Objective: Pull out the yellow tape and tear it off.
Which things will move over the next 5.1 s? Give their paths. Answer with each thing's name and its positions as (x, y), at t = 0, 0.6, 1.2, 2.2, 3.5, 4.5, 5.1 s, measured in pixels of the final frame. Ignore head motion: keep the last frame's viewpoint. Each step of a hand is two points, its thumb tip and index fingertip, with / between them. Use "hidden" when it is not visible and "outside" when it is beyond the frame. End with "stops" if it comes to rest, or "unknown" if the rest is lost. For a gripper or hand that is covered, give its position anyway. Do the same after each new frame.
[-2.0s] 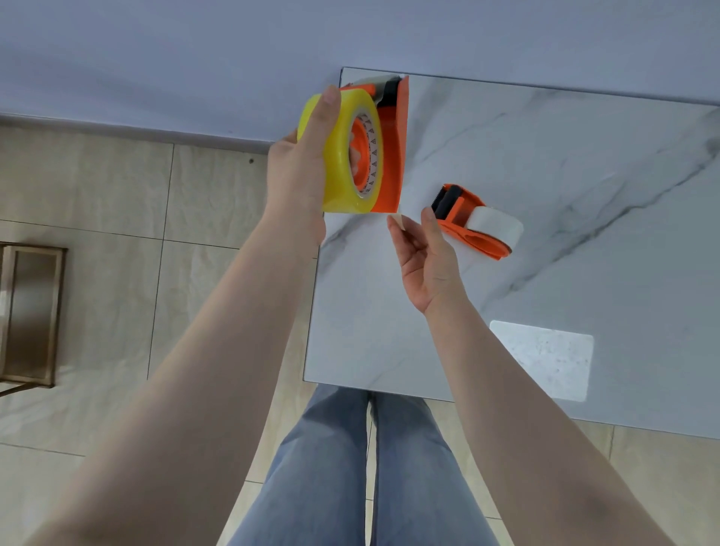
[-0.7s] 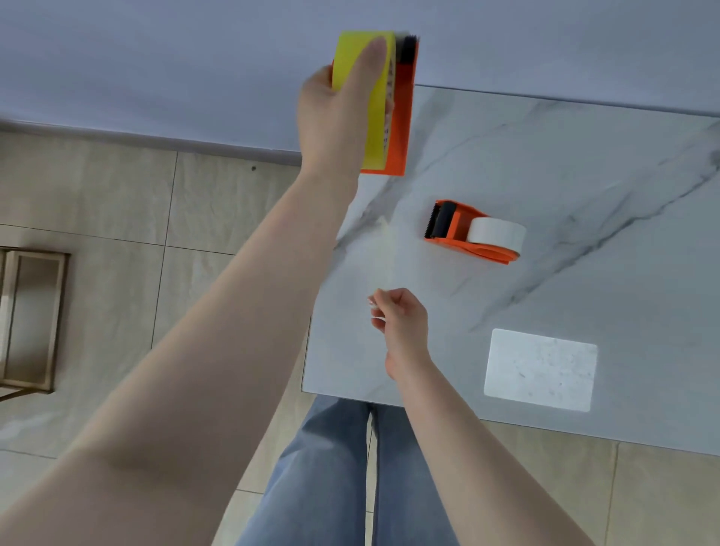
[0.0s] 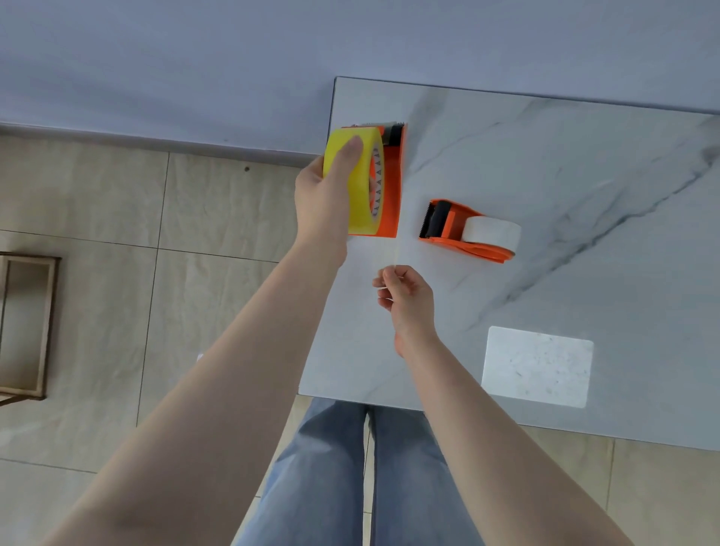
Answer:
orange dispenser with yellow tape: (369, 180) (353, 197) (345, 216) (349, 236) (341, 242) (345, 257) (348, 260)
strip of clear yellowish tape: (394, 250) (389, 264) (399, 281) (371, 298) stops
strip of clear yellowish tape: hidden hidden hidden hidden hidden (367, 196) (392, 190)
left hand: (359, 138)/(357, 161) (344, 159)/(337, 179) (339, 185)/(337, 199) (349, 214)/(349, 217) (344, 217)/(342, 229) (341, 228)/(345, 248) (338, 227)/(341, 243)
right hand: (387, 270)/(380, 275) (387, 294)/(383, 295) (394, 322)/(392, 328) (384, 202)/(381, 186) (392, 177)/(384, 171) (380, 179)/(382, 185) (419, 166)/(415, 170)

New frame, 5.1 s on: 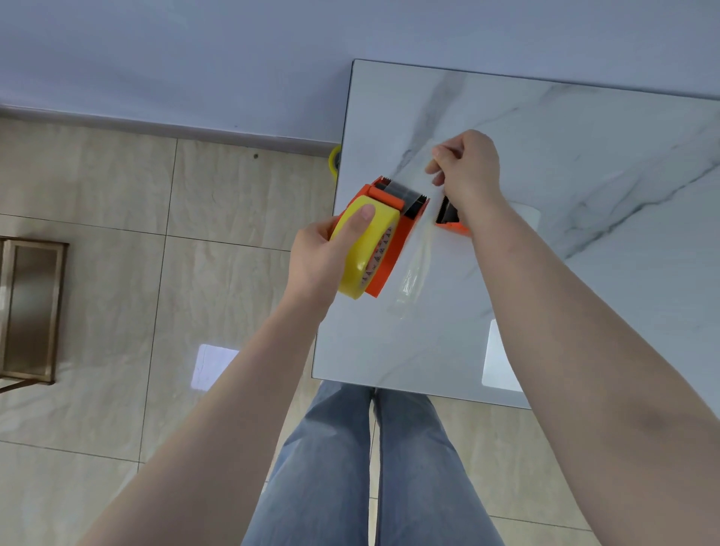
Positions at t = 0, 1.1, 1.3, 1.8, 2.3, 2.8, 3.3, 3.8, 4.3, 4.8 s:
orange dispenser with yellow tape: (377, 239) (371, 253) (370, 254) (363, 254) (356, 257) (342, 247) (333, 202) (341, 191) (355, 172) (367, 178)
strip of clear yellowish tape: (415, 172) (412, 176) (417, 177) (425, 181) (426, 186) (425, 181) (417, 222) (371, 253) hidden hidden
left hand: (368, 204)/(370, 222) (372, 241)/(367, 244) (374, 237)/(365, 245) (364, 239)/(361, 250) (355, 240)/(354, 250) (336, 223)/(335, 223) (314, 147)/(326, 174) (339, 137)/(336, 184) (360, 123)/(353, 157) (370, 122)/(371, 163)
right hand: (443, 147)/(439, 152) (444, 128)/(445, 130) (449, 128)/(448, 130) (466, 132)/(464, 133) (464, 142)/(462, 146) (467, 164)/(465, 168) (417, 240)/(427, 228) (358, 263)/(354, 249) (374, 234)/(367, 229) (368, 234)/(364, 232)

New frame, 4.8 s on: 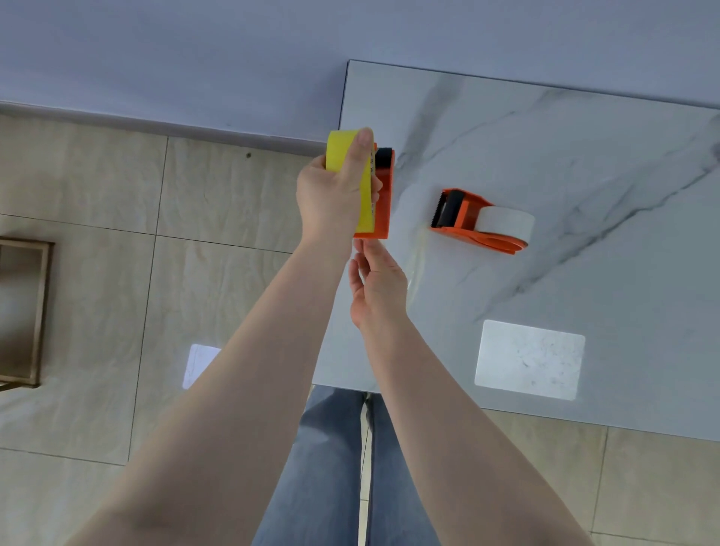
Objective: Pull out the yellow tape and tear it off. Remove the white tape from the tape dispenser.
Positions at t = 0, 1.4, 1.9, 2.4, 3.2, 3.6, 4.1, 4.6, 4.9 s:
orange dispenser with yellow tape: (361, 184) (394, 187) (394, 190) stops
left hand: (365, 127)/(366, 169) (406, 183)/(398, 191) (403, 189)/(399, 190) (403, 189)/(399, 193) (399, 200)/(394, 202) (398, 201)/(394, 206) (402, 203)/(388, 205) (410, 204)/(367, 202) (482, 217)/(457, 238)
right hand: (362, 239)/(358, 237) (383, 230)/(379, 232) (379, 242)/(379, 228) (403, 218)/(383, 221) (398, 224)/(390, 224) (400, 223)/(390, 230) (401, 228)/(385, 239) (438, 231)/(431, 246) (524, 188)/(532, 196)

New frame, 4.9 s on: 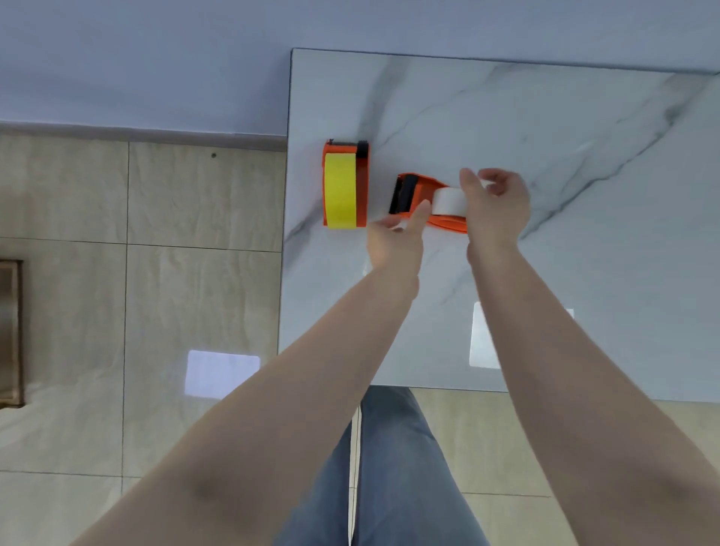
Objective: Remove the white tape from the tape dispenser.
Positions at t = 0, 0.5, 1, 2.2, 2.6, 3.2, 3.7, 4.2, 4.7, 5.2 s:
orange tape dispenser: (428, 200) (430, 196) (431, 177) (429, 175) (428, 178) (419, 201) (416, 203) (415, 201) (413, 188) (415, 186)
white tape roll: (450, 203) (456, 205) (430, 197) (427, 188) (427, 191) (433, 160) (423, 161) (423, 161) (438, 162) (463, 165)
left hand: (426, 199)/(408, 223) (447, 202)/(436, 220) (420, 170)/(414, 186) (436, 206)/(431, 209) (434, 204)/(428, 206) (437, 138)/(435, 169) (426, 167)/(424, 154) (414, 148)/(418, 162) (406, 150)/(416, 157) (421, 157)/(411, 155)
right hand: (465, 167)/(475, 175) (459, 178)/(467, 190) (432, 187)/(433, 191) (435, 166)/(432, 183) (431, 209)/(437, 215) (423, 216)/(437, 222) (433, 203)/(443, 219) (428, 164)/(426, 173) (442, 166)/(440, 169) (468, 167)/(468, 170)

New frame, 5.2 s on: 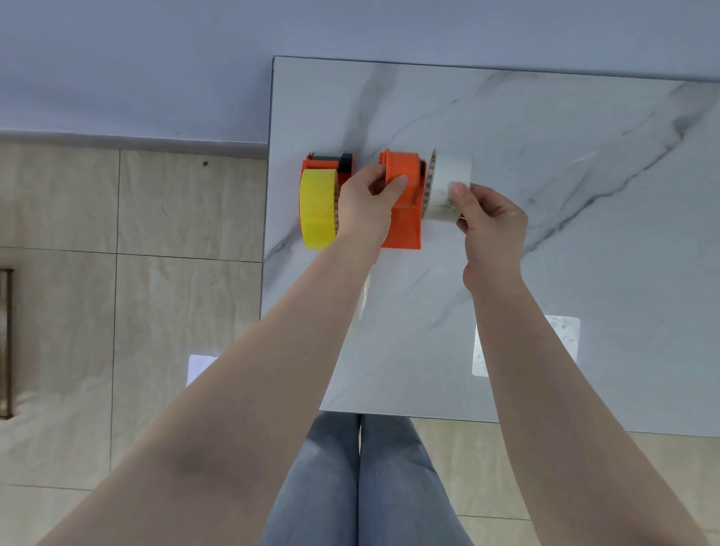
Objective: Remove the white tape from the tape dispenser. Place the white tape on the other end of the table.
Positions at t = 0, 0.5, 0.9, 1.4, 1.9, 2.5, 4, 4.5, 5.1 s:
orange tape dispenser: (403, 203) (401, 203) (391, 185) stops
white tape roll: (448, 186) (450, 187) (458, 199) (549, 289) outside outside outside outside outside
left hand: (403, 175)/(395, 172) (403, 174)/(379, 165) (456, 199)/(445, 207) (533, 324)/(553, 349) outside outside outside outside outside
right hand: (454, 188)/(453, 191) (457, 188)/(455, 191) (475, 201)/(467, 206) (626, 355)/(563, 339) outside outside outside outside outside

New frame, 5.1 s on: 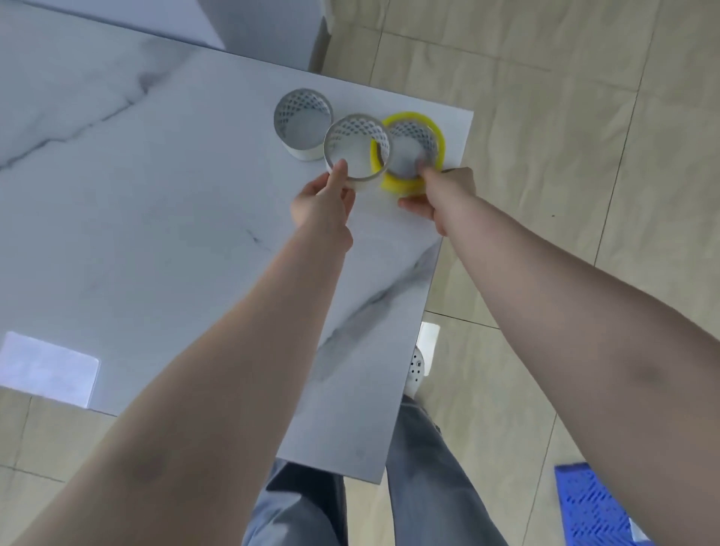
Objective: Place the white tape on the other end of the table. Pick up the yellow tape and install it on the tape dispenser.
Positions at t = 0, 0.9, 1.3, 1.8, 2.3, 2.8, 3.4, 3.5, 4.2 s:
white tape roll: (358, 150) (394, 144) (392, 144) (392, 144) (392, 144) (392, 144) hidden hidden hidden
yellow tape roll: (409, 151) (453, 185) (437, 191) (265, 357) outside outside outside outside outside
left hand: (347, 160)/(345, 174) (375, 145)/(372, 162) (379, 168)/(374, 199) (215, 405)/(219, 381) outside outside outside outside outside
right hand: (414, 156)/(431, 172) (465, 207)/(478, 208) (449, 211)/(463, 216) (285, 390)/(309, 381) outside outside outside outside outside

